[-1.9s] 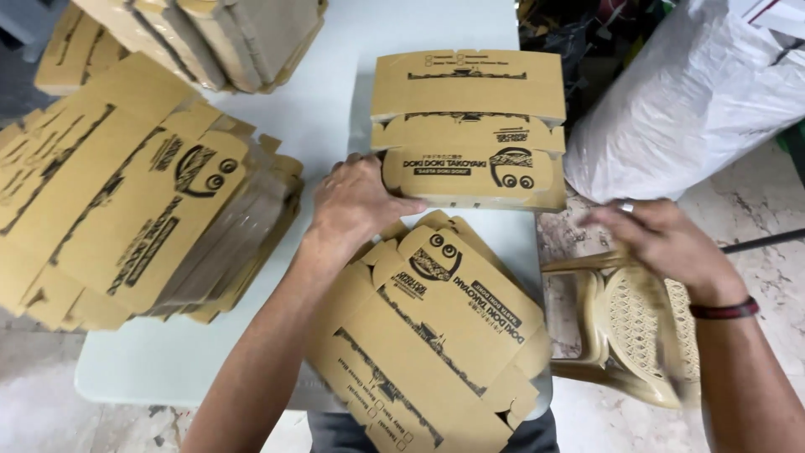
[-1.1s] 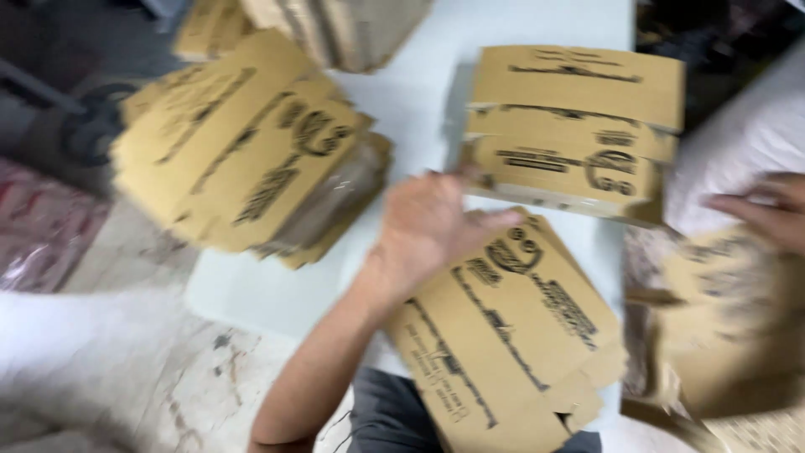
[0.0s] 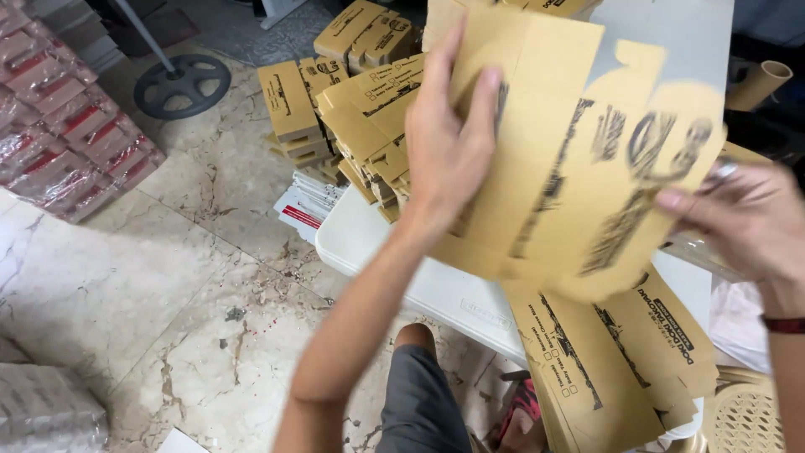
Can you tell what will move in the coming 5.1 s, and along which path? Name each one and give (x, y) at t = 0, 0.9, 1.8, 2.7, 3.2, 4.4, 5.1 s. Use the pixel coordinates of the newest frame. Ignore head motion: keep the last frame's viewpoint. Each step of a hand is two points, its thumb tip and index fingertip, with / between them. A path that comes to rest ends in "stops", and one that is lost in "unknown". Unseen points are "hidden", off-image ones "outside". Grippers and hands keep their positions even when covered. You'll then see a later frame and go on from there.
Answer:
bunch of flat printed takoyaki box blanks: (566, 157) (462, 111) (432, 125) (430, 119) (427, 103) (688, 218) (670, 299)
right hand: (661, 200)/(654, 176) (476, 199)/(469, 209) (462, 154)/(452, 182) (468, 151)/(454, 189) (467, 151)/(452, 183) outside/(761, 218) (725, 300)/(730, 236)

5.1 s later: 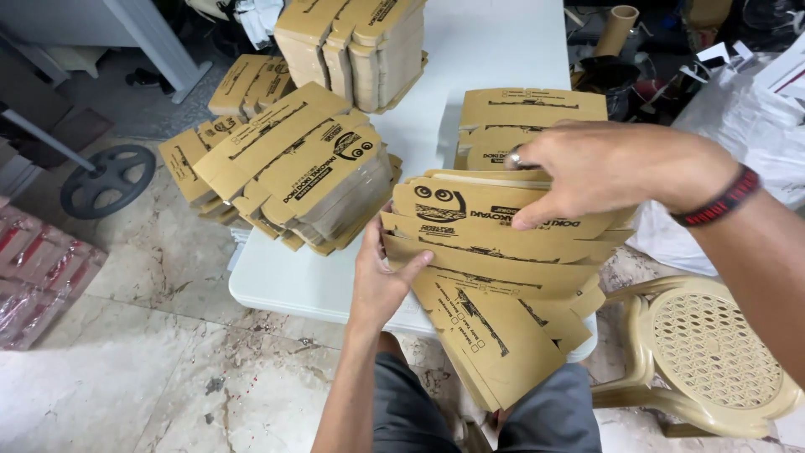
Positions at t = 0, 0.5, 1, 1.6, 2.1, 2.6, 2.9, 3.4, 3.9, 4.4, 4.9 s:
right hand: (517, 227)/(523, 173) (611, 178)/(590, 165) (640, 165)/(641, 159) (630, 178)/(625, 169) (633, 237)/(624, 207) (628, 241)/(637, 202) (626, 244)/(637, 212) (621, 234)/(623, 224) (617, 238)/(625, 226) (629, 246)/(624, 196) (630, 253)/(660, 153)

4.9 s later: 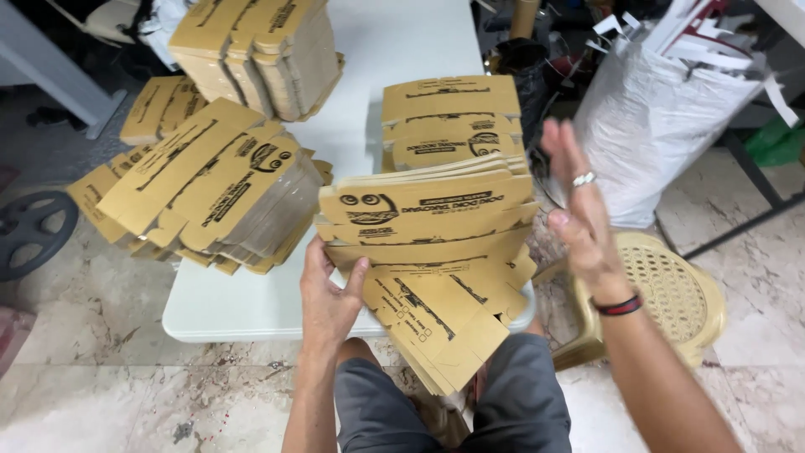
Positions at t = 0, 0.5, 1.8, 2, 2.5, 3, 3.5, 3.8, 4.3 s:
bunch of flat printed takoyaki box blanks: (425, 220) (431, 227) hidden hidden hidden outside (333, 452) outside outside
loose fanned pile of takoyaki box blanks: (447, 317) (447, 317) (447, 317) (447, 317) (447, 317) (446, 276) (449, 267) stops
right hand: (537, 221)/(549, 124) (421, 229)/(460, 201) (376, 395)/(388, 350) (411, 420)/(407, 394) (484, 362)/(456, 359) (492, 337)/(487, 322) (415, 438)/(400, 386) (346, 380)/(344, 371) (333, 416)/(364, 404)

